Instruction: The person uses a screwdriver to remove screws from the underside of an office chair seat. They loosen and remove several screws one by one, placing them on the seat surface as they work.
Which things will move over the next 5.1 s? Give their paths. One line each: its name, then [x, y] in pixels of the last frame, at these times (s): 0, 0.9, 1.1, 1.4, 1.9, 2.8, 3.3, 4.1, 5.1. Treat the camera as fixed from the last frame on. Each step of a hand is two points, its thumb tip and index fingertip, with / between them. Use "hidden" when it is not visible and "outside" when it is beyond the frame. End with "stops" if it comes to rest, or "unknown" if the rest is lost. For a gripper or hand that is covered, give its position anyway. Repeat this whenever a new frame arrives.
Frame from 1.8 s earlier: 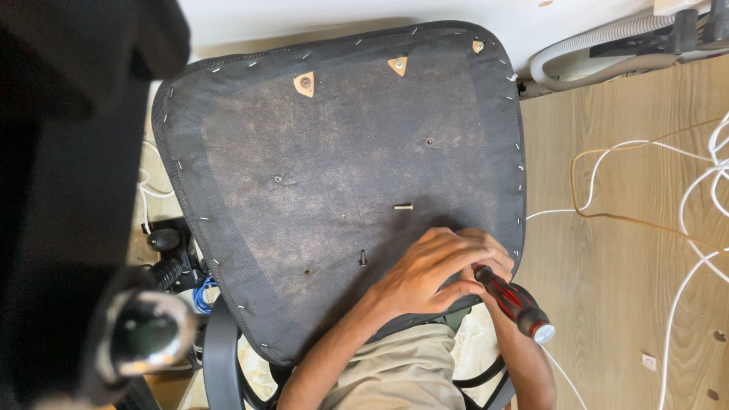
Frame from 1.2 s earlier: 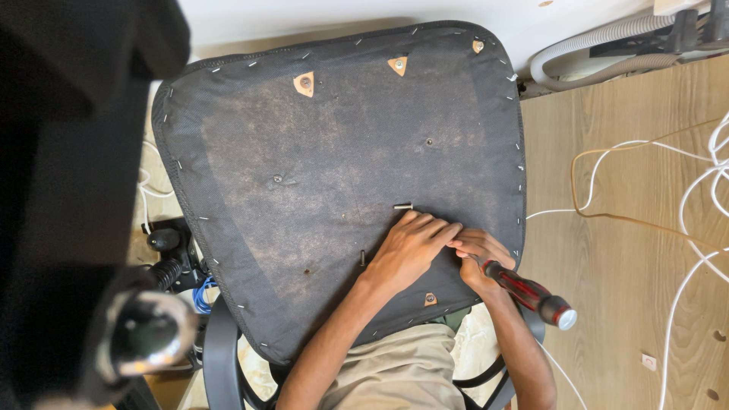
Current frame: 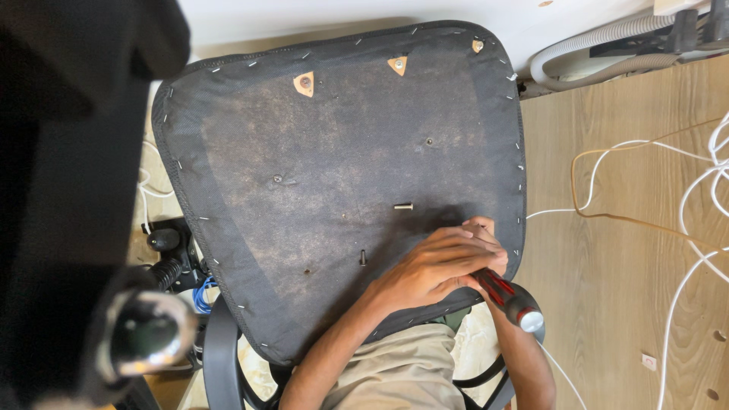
red and black screwdriver: [499, 293] [488, 305] [487, 302] [487, 303] [526, 294] [559, 285] [554, 259] [543, 241] [433, 223]
black office chair seat: [347, 182] [347, 182] [347, 182] [347, 182] [347, 182] [347, 182] [347, 182] [350, 183] [356, 198]
metal screw: [403, 206] [403, 206] [403, 206] [403, 206] [401, 199] [405, 204] hidden hidden [371, 243]
black metal screw: hidden [441, 232] hidden hidden hidden [455, 235] [410, 209] hidden hidden
left hand: [477, 285]/[496, 256] [468, 296]/[498, 267] [468, 287]/[481, 265] [468, 287]/[484, 269] [438, 244]/[460, 223] [454, 238]/[453, 227] [416, 208]/[408, 200] [399, 221]/[401, 207] [320, 202]/[319, 184]
right hand: [454, 279]/[453, 248] [449, 257]/[452, 241] [448, 268]/[449, 242] [453, 264]/[458, 246] [464, 242]/[470, 239] [482, 248]/[486, 242] [478, 237]/[480, 236] [467, 236]/[471, 232] [377, 217]/[376, 218]

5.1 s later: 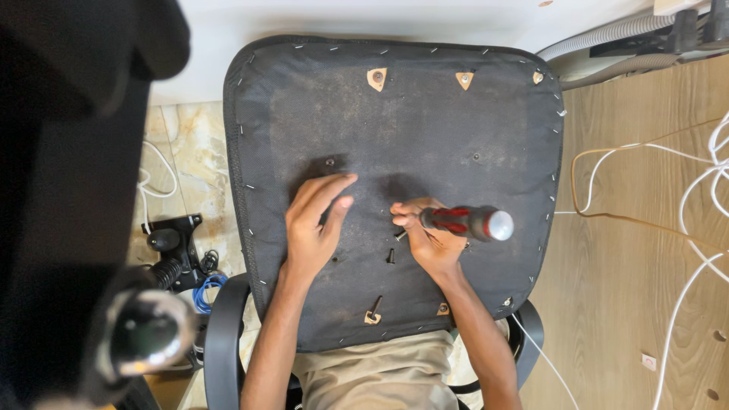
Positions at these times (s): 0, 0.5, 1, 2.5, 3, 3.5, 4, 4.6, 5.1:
red and black screwdriver: [456, 220] [365, 219] [366, 193] [358, 203] [363, 197] [365, 203] [352, 198] stops
left hand: [351, 195]/[352, 177] [353, 197]/[364, 181] [343, 172]/[354, 157] [343, 193]/[341, 172] [346, 190]/[351, 166] [344, 191]/[345, 173] [334, 190]/[336, 171] [337, 189]/[340, 169] [338, 190]/[343, 166]
right hand: [401, 213]/[400, 214] [359, 205]/[359, 195] [348, 178]/[349, 165] [346, 220]/[359, 183] [341, 218]/[375, 167] [335, 223]/[360, 171] [341, 219]/[358, 161] [349, 231]/[357, 177] [359, 223]/[361, 179]

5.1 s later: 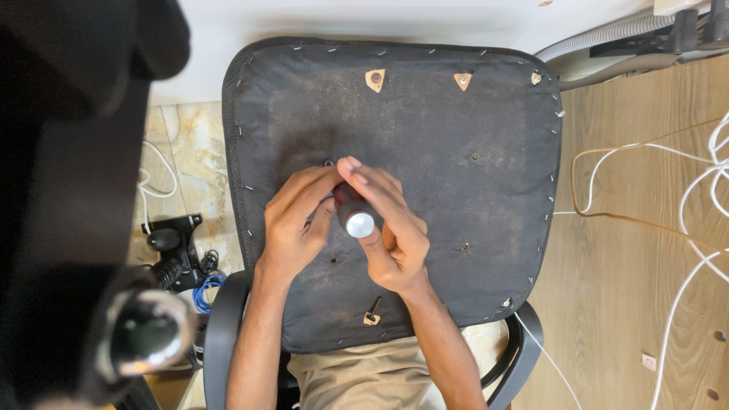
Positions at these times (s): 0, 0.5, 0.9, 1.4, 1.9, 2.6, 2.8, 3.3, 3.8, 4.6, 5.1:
red and black screwdriver: [351, 207] [352, 212] [356, 217] [346, 215] [353, 213] [354, 212] [340, 212] [345, 211] [328, 194] [339, 199] [326, 204]
left hand: [335, 194]/[340, 169] [349, 197]/[346, 174] [341, 198]/[342, 179] [332, 199]/[328, 179] [343, 200]/[326, 187] [344, 193]/[330, 186] [345, 192]/[321, 188] [338, 196]/[324, 184] [347, 188]/[316, 178] [325, 182]/[338, 159] [335, 186]/[324, 148]
right hand: [357, 227]/[359, 182] [355, 216]/[358, 191] [336, 240]/[357, 195] [352, 223]/[348, 190] [352, 218]/[360, 191] [353, 226]/[363, 190] [336, 224]/[349, 192] [351, 199]/[343, 181] [342, 183]/[336, 167] [332, 179]/[334, 173] [345, 174]/[333, 167]

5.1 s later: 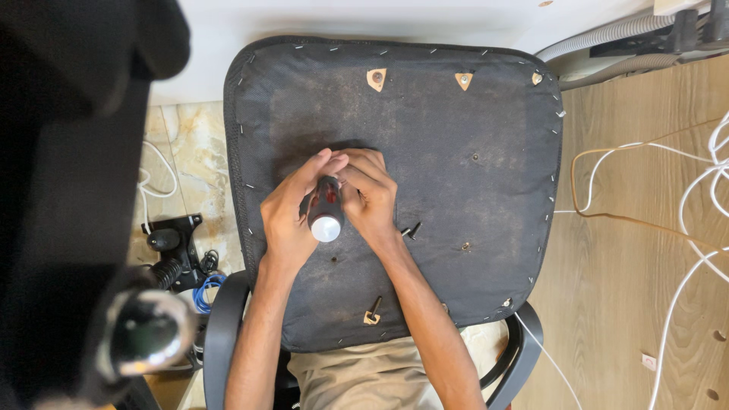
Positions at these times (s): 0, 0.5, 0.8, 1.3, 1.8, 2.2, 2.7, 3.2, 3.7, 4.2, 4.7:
red and black screwdriver: [326, 204] [325, 189] [353, 195] [345, 196] [346, 199] [336, 194] [343, 208] [365, 190] [384, 199] [380, 187] [403, 191]
left hand: [335, 186]/[324, 148] [325, 170]/[305, 146] [335, 177]/[333, 161] [328, 176]/[338, 164] [328, 179]/[345, 159] [323, 170]/[334, 161] [344, 182]/[352, 156] [344, 177]/[358, 167] [355, 183]/[370, 164] [353, 173]/[357, 165] [358, 182]/[372, 167]
right hand: [345, 174]/[334, 167] [334, 169]/[330, 163] [331, 179]/[331, 163] [330, 182]/[332, 169] [327, 183]/[329, 177] [330, 174]/[330, 166] [339, 176]/[337, 173] [348, 174]/[349, 163] [362, 174]/[358, 172] [359, 173]/[359, 157] [361, 170]/[361, 162]

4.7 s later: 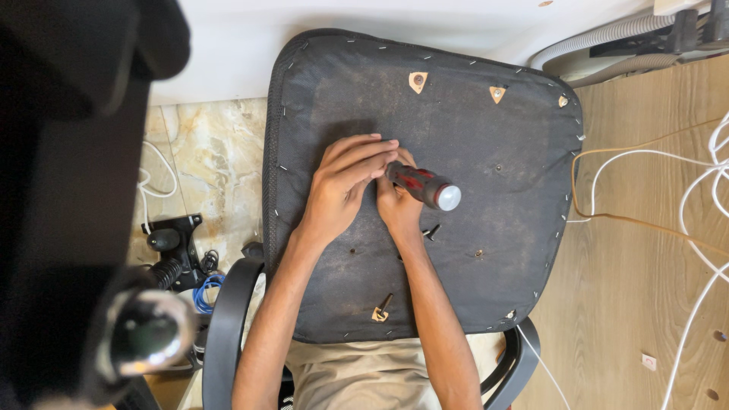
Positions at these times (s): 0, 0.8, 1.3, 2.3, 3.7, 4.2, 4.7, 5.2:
red and black screwdriver: [417, 183] [388, 179] [390, 198] [403, 197] [414, 190] [396, 189] [406, 195] [395, 185]
left hand: [376, 172]/[390, 157] [369, 162]/[374, 154] [373, 173]/[388, 155] [380, 178]/[382, 160] [378, 173]/[395, 158] [373, 164]/[377, 157] [377, 175]/[396, 156] [376, 163]/[378, 155]
right hand: [375, 163]/[376, 155] [372, 162]/[371, 152] [367, 166]/[369, 169] [373, 168]/[372, 162] [384, 166]/[377, 159] [372, 164]/[372, 155] [381, 169]/[373, 166] [369, 164]/[375, 154]

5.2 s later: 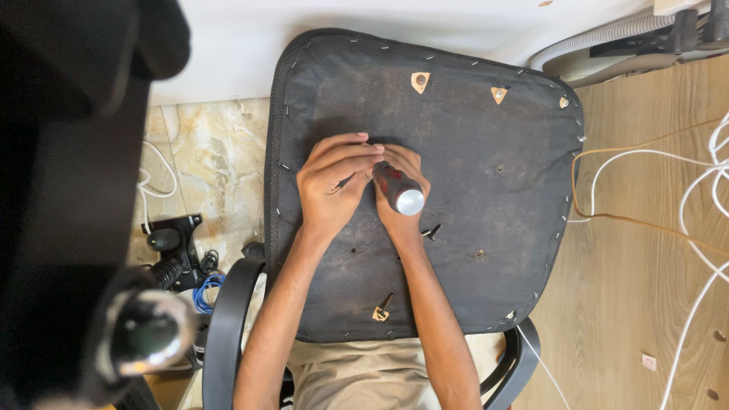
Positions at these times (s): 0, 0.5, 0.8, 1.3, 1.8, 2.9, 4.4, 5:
red and black screwdriver: [394, 184] [397, 191] [401, 190] [413, 201] [408, 191] [402, 198] stops
left hand: [375, 162]/[378, 155] [377, 173]/[386, 154] [375, 168]/[384, 160] [382, 175]/[380, 161] [378, 169]/[389, 159] [375, 174]/[390, 154] [382, 168]/[375, 161] [377, 180]/[398, 157]
right hand: [368, 164]/[374, 154] [372, 167]/[372, 161] [379, 166]/[372, 158] [379, 167]/[374, 163] [383, 170]/[378, 157] [380, 168]/[372, 162] [375, 165]/[371, 156] [381, 172]/[376, 173]

